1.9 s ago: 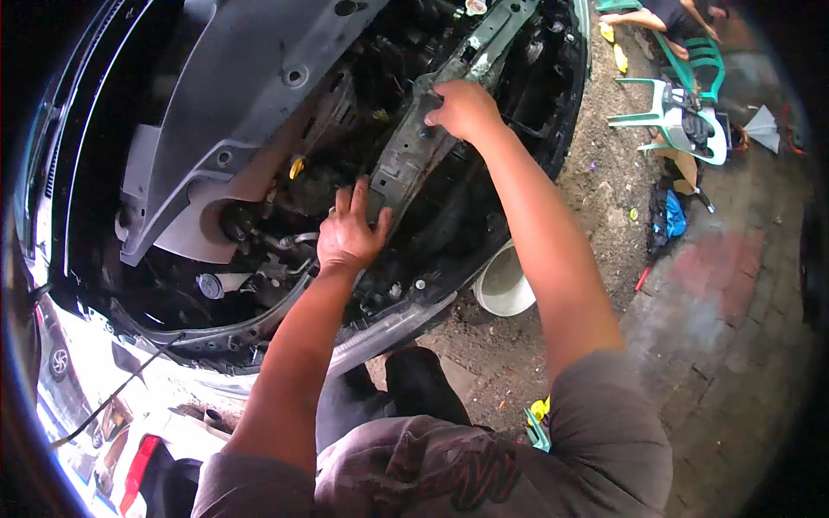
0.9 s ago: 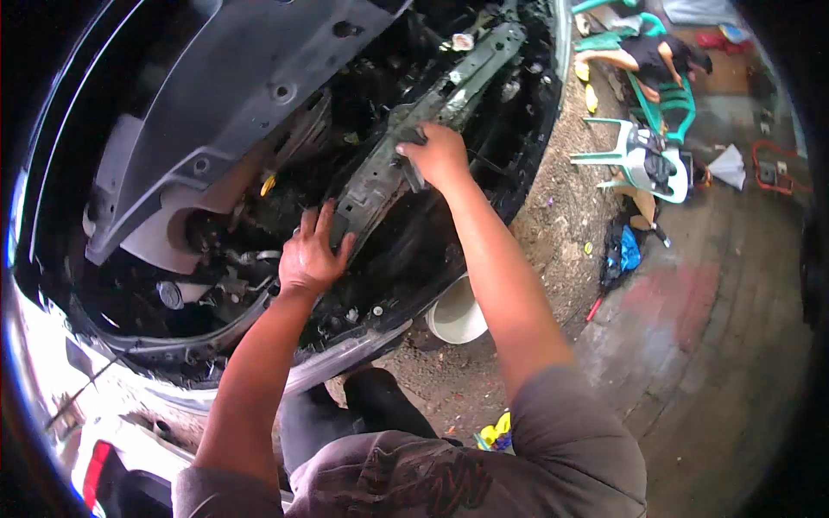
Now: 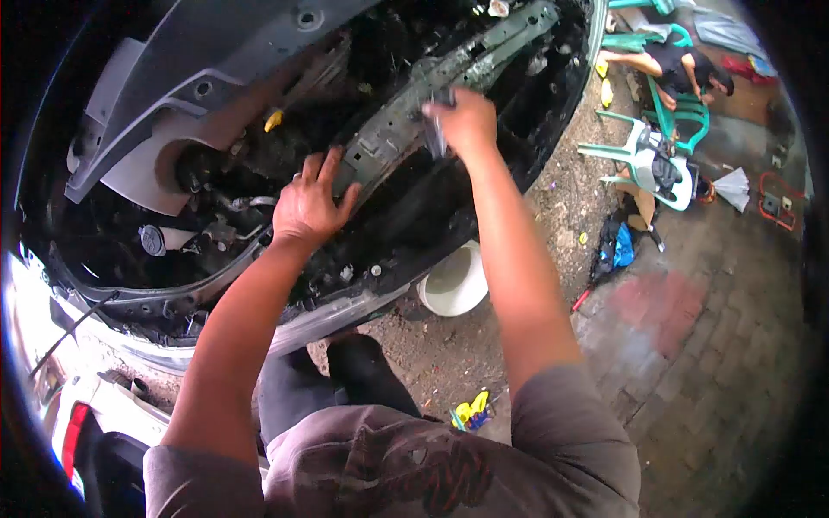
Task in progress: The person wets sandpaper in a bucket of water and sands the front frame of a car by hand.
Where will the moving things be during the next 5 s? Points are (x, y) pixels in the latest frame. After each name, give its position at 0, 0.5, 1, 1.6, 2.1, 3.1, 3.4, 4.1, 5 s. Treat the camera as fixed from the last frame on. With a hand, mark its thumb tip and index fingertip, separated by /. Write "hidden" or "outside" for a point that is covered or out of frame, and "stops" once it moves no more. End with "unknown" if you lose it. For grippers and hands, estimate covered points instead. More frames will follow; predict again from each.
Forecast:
dark gray sandpaper piece: (438, 123) (445, 103) hidden hidden hidden hidden hidden hidden (442, 162)
left hand: (353, 187)/(334, 147) (353, 186)/(335, 147) (354, 187)/(336, 147) (355, 186)/(335, 147) (355, 185)/(337, 146) (355, 187)/(337, 148) (355, 187)/(336, 148) (357, 184)/(338, 144) (400, 146)/(375, 102)
right hand: (427, 105)/(443, 98) (445, 118)/(450, 96) (434, 133)/(440, 103) (431, 135)/(453, 97) (424, 136)/(444, 103) (429, 123)/(456, 91) (435, 113)/(463, 84) (431, 113)/(459, 88) (457, 175)/(461, 154)

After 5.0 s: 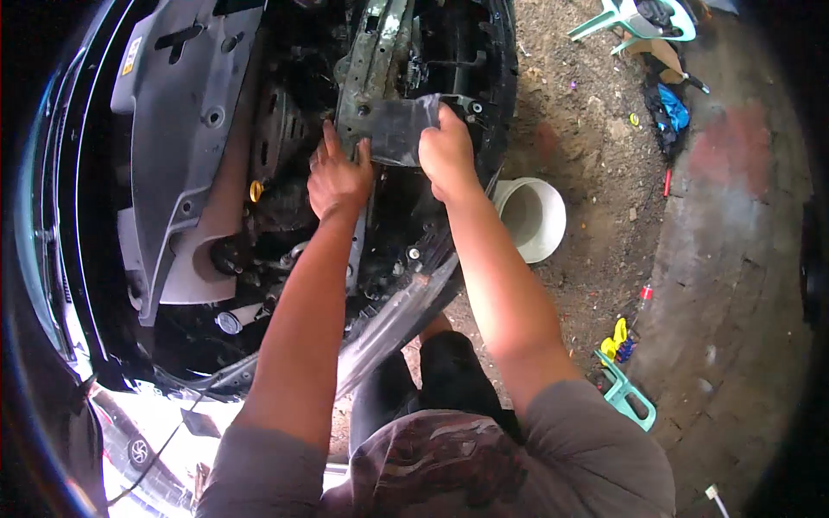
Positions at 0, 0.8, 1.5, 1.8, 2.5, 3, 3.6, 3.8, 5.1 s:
dark gray sandpaper piece: (402, 131) (440, 146) (470, 136) (466, 36) (409, 34) (407, 27) (405, 41) (412, 25) hidden
left hand: (365, 142)/(324, 123) (384, 105)/(373, 66) (382, 83)/(358, 50) (381, 88)/(339, 68) stops
right hand: (421, 132)/(415, 113) (438, 173)/(463, 115) (458, 152)/(476, 109) (457, 49)/(467, 26) (407, 47)/(402, 23) (408, 38)/(404, 18) (409, 46)/(404, 27) (408, 37)/(403, 17) outside

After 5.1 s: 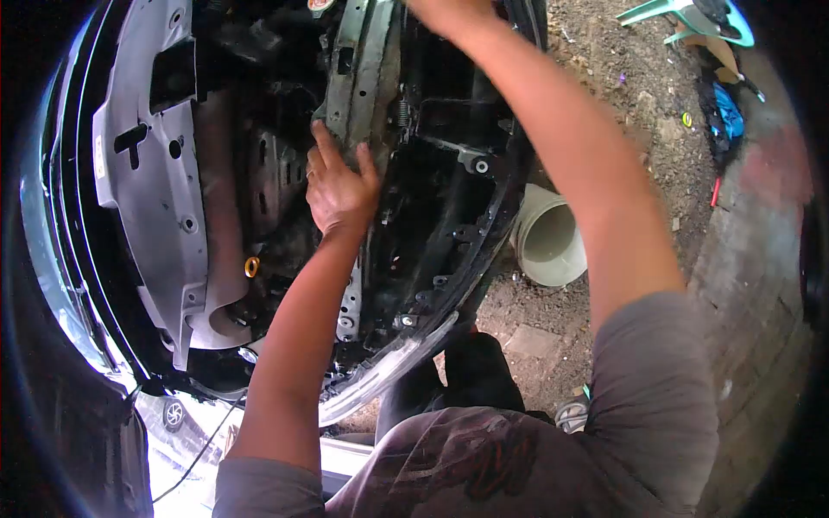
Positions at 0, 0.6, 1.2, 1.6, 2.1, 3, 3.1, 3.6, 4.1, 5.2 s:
dark gray sandpaper piece: hidden hidden (427, 59) (430, 52) (427, 60) (566, 260) (568, 245) hidden hidden hidden
left hand: (363, 146)/(313, 124) (363, 149)/(314, 125) (363, 146)/(314, 123) (363, 146)/(313, 123) (366, 143)/(319, 122) (358, 137)/(317, 109) (358, 139)/(322, 108) (356, 144)/(326, 114) (375, 146)/(348, 110) (367, 253)/(344, 223)
right hand: outside (387, 75)/(391, 52) (385, 75)/(387, 30) (389, 68)/(385, 26) (385, 41)/(386, 31) (572, 262)/(572, 257) (567, 247)/(562, 243) (537, 230)/(528, 231) (456, 158)/(435, 172) (539, 234)/(532, 233)

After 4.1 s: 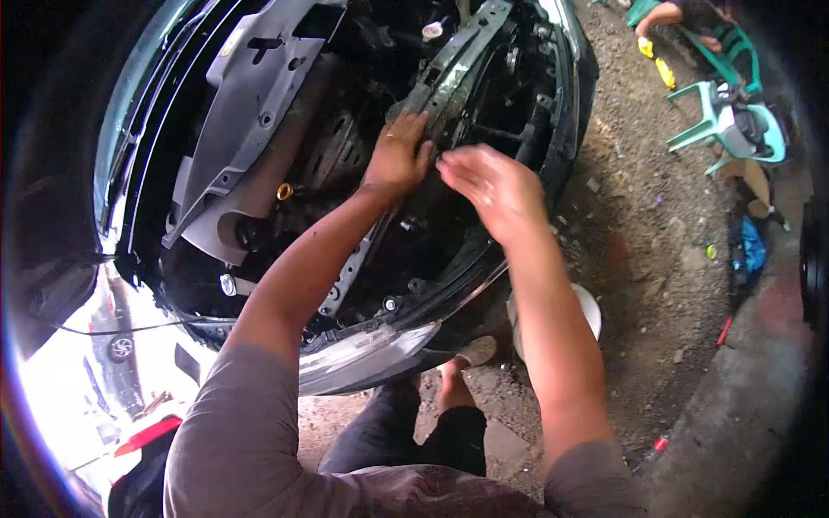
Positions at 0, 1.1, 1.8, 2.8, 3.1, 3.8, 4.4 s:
left hand: (429, 142)/(421, 108) (383, 237)/(378, 194) (349, 293)/(348, 241) (386, 230)/(381, 189) (385, 226)/(380, 186) (454, 109)/(436, 73) (507, 35)/(485, 7)
right hand: (487, 150)/(468, 157) (542, 327)/(536, 325) (361, 257)/(356, 260) (544, 330)/(539, 329) (540, 315)/(536, 318) (470, 55)/(460, 60) (592, 51)/(571, 48)

